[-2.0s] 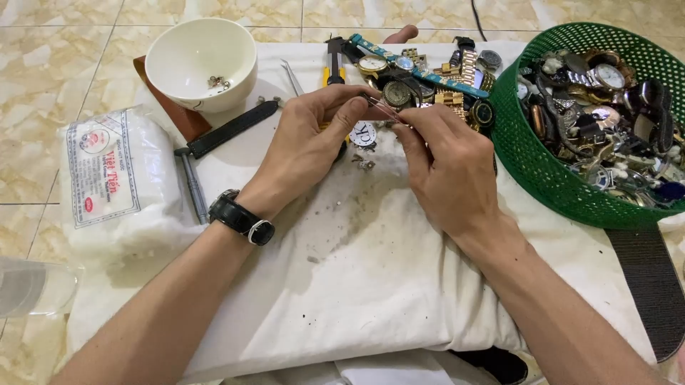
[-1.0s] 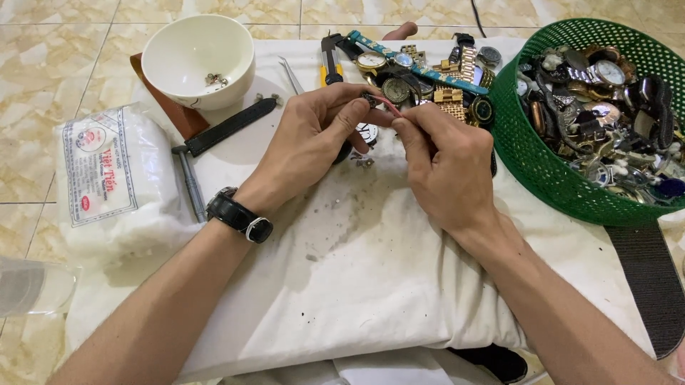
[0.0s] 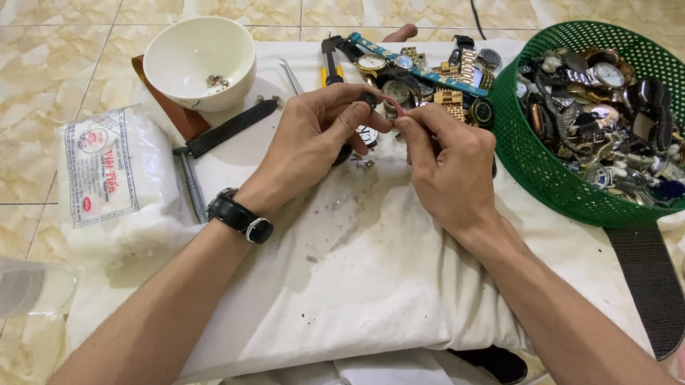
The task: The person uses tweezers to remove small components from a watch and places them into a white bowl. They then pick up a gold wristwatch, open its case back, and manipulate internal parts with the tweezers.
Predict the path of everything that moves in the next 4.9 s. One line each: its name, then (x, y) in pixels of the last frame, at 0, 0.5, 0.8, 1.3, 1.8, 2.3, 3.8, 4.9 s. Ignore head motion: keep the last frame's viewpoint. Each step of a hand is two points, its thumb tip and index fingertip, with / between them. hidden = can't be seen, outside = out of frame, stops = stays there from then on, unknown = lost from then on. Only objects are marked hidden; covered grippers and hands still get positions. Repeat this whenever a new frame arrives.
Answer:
red tweezers: (398, 109) (401, 112) (398, 116) (428, 122) (414, 135) stops
small dark watch movement: (367, 101) (367, 100) (367, 102) (359, 95) (358, 100) hidden (353, 112) (351, 109)
white cK watch dial: (365, 134) (365, 134) (365, 134) (365, 134) (365, 134) (365, 134) (363, 122) (362, 115)
left hand: (368, 102)/(384, 89) (368, 103)/(384, 91) (370, 102)/(386, 91) (366, 110)/(365, 86) (366, 111)/(361, 96) (348, 120)/(344, 105) (357, 119)/(358, 104) (354, 119)/(358, 99)
right hand: (406, 113)/(397, 130) (403, 117)/(396, 123) (400, 117)/(394, 122) (410, 121)/(409, 118) (404, 135)/(402, 135) (400, 139)/(406, 134) (395, 139)/(398, 128) (397, 138)/(404, 128)

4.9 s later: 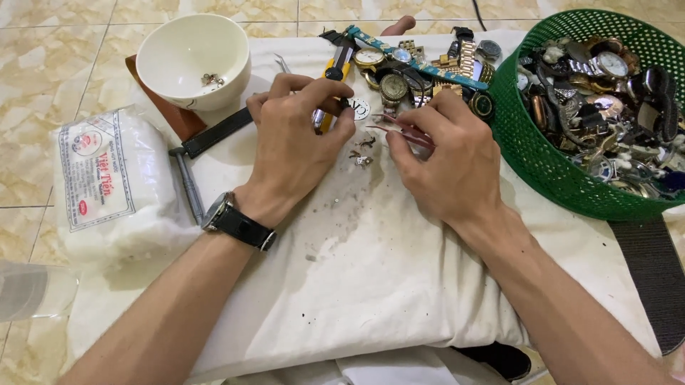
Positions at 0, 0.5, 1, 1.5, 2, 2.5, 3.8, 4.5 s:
small dark watch movement: (346, 104) (353, 112) (352, 121) (352, 128) (351, 129) (355, 124) (356, 136) (356, 141)
left hand: (349, 114)/(353, 93) (357, 123)/(359, 104) (354, 134)/(355, 121) (356, 140)/(357, 127) (346, 140)/(347, 128) (353, 135)/(348, 127) (351, 146)/(353, 137) (165, 72)/(142, 45)
right hand: (394, 133)/(400, 122) (398, 137)/(405, 139) (400, 136)/(406, 144) (399, 135)/(406, 142) stops

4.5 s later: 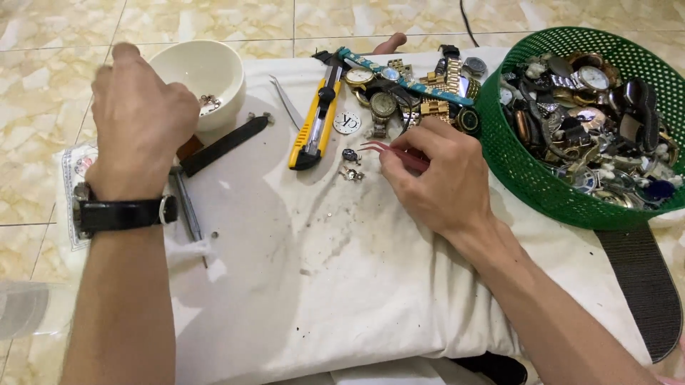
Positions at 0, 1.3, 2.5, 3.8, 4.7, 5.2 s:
red tweezers: (400, 156) (398, 170) (364, 139) (360, 140) (394, 152) (366, 141)
white bowl: (198, 83) (275, 71) (285, 85) (284, 85) (285, 85) (287, 94)
small dark watch movement: (350, 155) (350, 155) (350, 155) (350, 155) (352, 134) (301, 128)
left hand: (165, 94)/(142, 69) (252, 111)/(230, 73) (264, 103)/(241, 81) (261, 112)/(244, 81) (263, 111)/(246, 82) (244, 107)/(259, 93)
right hand: (389, 153)/(394, 153) (391, 177)/(383, 167) (358, 142)/(355, 132) (352, 138)/(346, 137) (384, 151)/(380, 144) (359, 141)/(356, 134)

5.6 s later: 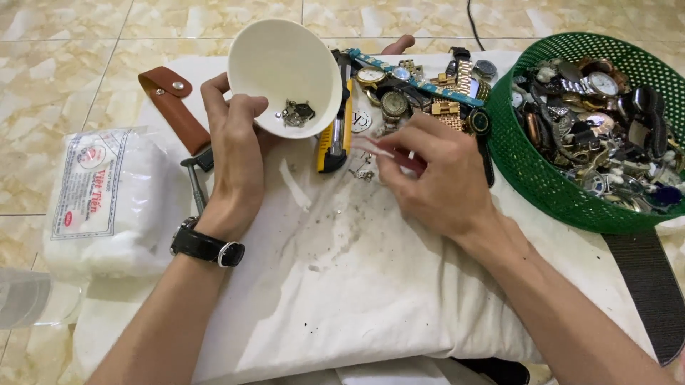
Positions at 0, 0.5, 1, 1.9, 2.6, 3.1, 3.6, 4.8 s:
red tweezers: (393, 155) (340, 184) (365, 192) (379, 145) (403, 174) (398, 163) (388, 147) (383, 144)
small dark watch movement: (304, 110) (305, 111) (304, 117) (305, 123) (303, 124) (304, 123) hidden hidden
yellow and black utility knife: (337, 120) (333, 123) (325, 151) stops
small silver watch plate: (366, 174) (366, 174) (366, 174) (366, 174) (366, 174) (363, 157) (307, 123) (308, 124)
right hand: (387, 158)/(377, 147) (332, 183)/(329, 176) (357, 194)/(353, 194) (368, 148)/(363, 142) (404, 178)/(394, 166) (396, 165)/(388, 158) (372, 144)/(369, 135) (374, 140)/(369, 128)

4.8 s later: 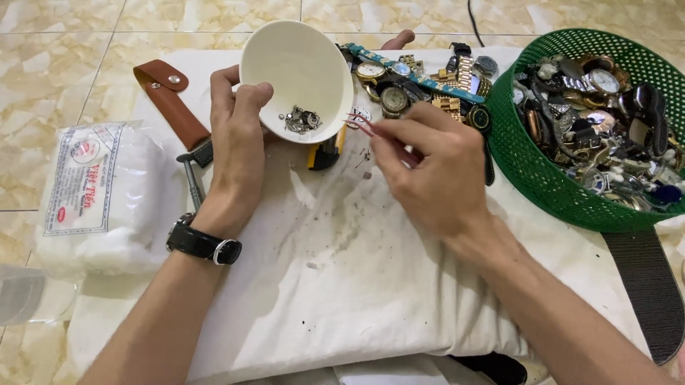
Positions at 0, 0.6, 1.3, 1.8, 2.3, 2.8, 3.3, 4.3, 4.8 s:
red tweezers: (386, 140) (406, 164) (405, 168) (405, 171) (363, 131) (404, 160) (401, 165) (371, 144) (403, 168)
right hand: (377, 137)/(372, 124) (401, 162)/(396, 157) (403, 168)/(398, 163) (401, 168)/(394, 164) (354, 128)/(350, 126) (398, 160)/(396, 156) (394, 164)/(391, 161) (362, 141)/(354, 133) (398, 166)/(397, 159)

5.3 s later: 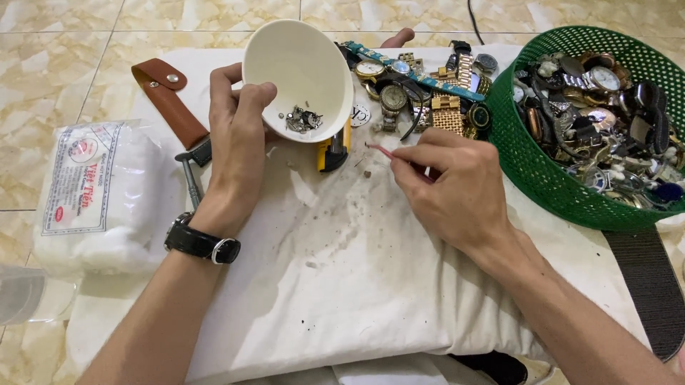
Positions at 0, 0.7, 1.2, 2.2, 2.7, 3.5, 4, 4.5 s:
red tweezers: (405, 161) (402, 154) (405, 167) (395, 138) (396, 155) (398, 152) (382, 141) (400, 170)
right hand: (399, 161)/(391, 152) (398, 153)/(390, 143) (401, 167)/(395, 160) (385, 135)/(378, 124) (392, 154)/(384, 145) (392, 150)/(383, 139) (372, 138)/(363, 131) (396, 169)/(389, 160)

